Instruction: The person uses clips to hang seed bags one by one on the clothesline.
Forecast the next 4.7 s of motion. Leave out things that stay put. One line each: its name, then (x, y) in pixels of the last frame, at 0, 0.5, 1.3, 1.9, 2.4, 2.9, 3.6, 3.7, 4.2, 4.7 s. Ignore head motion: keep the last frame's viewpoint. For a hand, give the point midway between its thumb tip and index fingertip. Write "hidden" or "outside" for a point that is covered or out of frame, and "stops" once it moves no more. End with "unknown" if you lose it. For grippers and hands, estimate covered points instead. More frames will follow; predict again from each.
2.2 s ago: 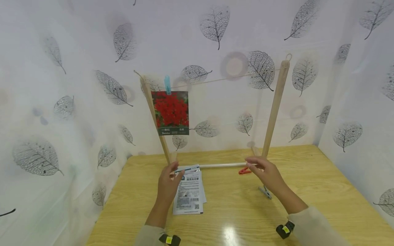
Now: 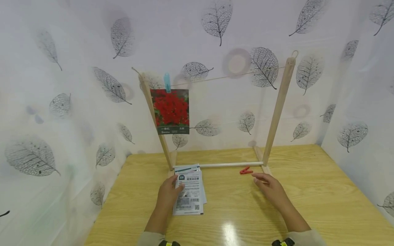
right hand: (254, 177) (255, 179) (259, 185) (260, 189) (262, 192) (262, 193) (260, 190) (260, 190) (259, 187) (259, 185)

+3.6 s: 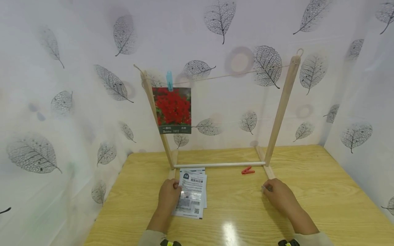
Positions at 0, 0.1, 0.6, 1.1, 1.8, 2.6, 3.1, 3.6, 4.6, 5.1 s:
white seed bag with printed text: (190, 195) (190, 195) (191, 194) (192, 193) (192, 191) (194, 188) (195, 187) (196, 185) (197, 183) (197, 182)
gray clothespin: (265, 189) (265, 188) (266, 185) (267, 184) (265, 182) (262, 183) stops
left hand: (180, 186) (180, 186) (180, 185) (180, 184) (181, 180) (182, 179) stops
right hand: (262, 191) (262, 190) (261, 187) (261, 185) (260, 182) (260, 179) stops

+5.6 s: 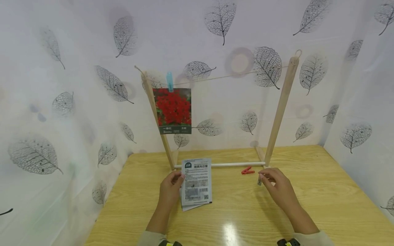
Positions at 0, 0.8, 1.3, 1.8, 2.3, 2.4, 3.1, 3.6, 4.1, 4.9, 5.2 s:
white seed bag with printed text: (197, 182) (198, 180) (198, 179) (199, 176) (200, 174) (201, 174) (201, 172) (202, 169) (201, 168) (200, 165) (202, 165)
gray clothespin: (260, 180) (261, 179) (260, 177) (260, 175) (260, 172) (260, 172) (261, 168) (260, 166) (258, 164) (257, 161) (257, 159)
left hand: (183, 175) (185, 174) (184, 173) (186, 171) (187, 170) (188, 170) (188, 168) (188, 166) (188, 165) (187, 162) (188, 162)
right hand: (260, 176) (261, 174) (261, 173) (260, 171) (260, 168) (260, 168) (261, 165) (260, 162) (258, 160) (258, 158) (259, 156)

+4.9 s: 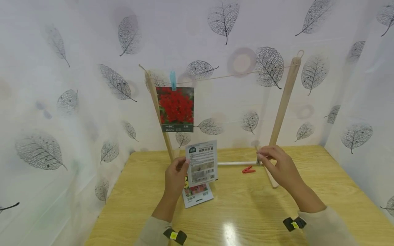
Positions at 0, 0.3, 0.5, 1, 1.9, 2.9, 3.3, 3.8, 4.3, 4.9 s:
white seed bag with printed text: (202, 163) (203, 163) (204, 162) (203, 161) (202, 157) (202, 153) (202, 151) stops
gray clothespin: (259, 160) (259, 158) (259, 156) (258, 153) (256, 146) (255, 138) (255, 135) (253, 131) (251, 128) (250, 120)
left hand: (189, 160) (189, 160) (189, 159) (189, 158) (188, 153) (188, 150) (187, 147) stops
right hand: (259, 157) (260, 155) (260, 153) (259, 149) (259, 143) (256, 135) (256, 132) (254, 127) (252, 124) (251, 116)

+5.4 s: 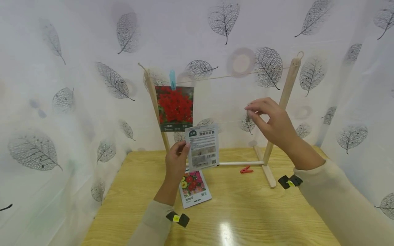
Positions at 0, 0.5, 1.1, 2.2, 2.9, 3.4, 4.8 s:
white seed bag with printed text: (203, 147) (203, 146) (203, 145) (205, 143) (205, 140) (206, 139) (206, 132)
gray clothespin: (248, 116) (246, 109) (243, 103) (233, 90) (229, 85) (225, 79) (218, 70)
left hand: (188, 143) (189, 142) (188, 141) (190, 138) (190, 137) (191, 135) (191, 128)
right hand: (248, 112) (248, 106) (244, 99) (232, 85) (228, 79) (224, 73) (218, 62)

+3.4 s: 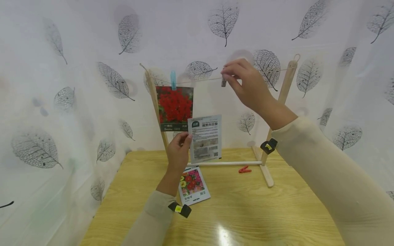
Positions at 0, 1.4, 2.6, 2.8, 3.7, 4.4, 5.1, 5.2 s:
white seed bag with printed text: (206, 139) (205, 132) (208, 128) (208, 128) (208, 124) (209, 121) stops
gray clothespin: (224, 80) (218, 71) (217, 74) (216, 76) (211, 83) (210, 86) stops
left hand: (191, 135) (190, 128) (193, 124) (194, 124) (193, 120) (194, 117) (193, 114) (193, 114)
right hand: (224, 74) (218, 64) (218, 64) (217, 67) (211, 74) (209, 77) stops

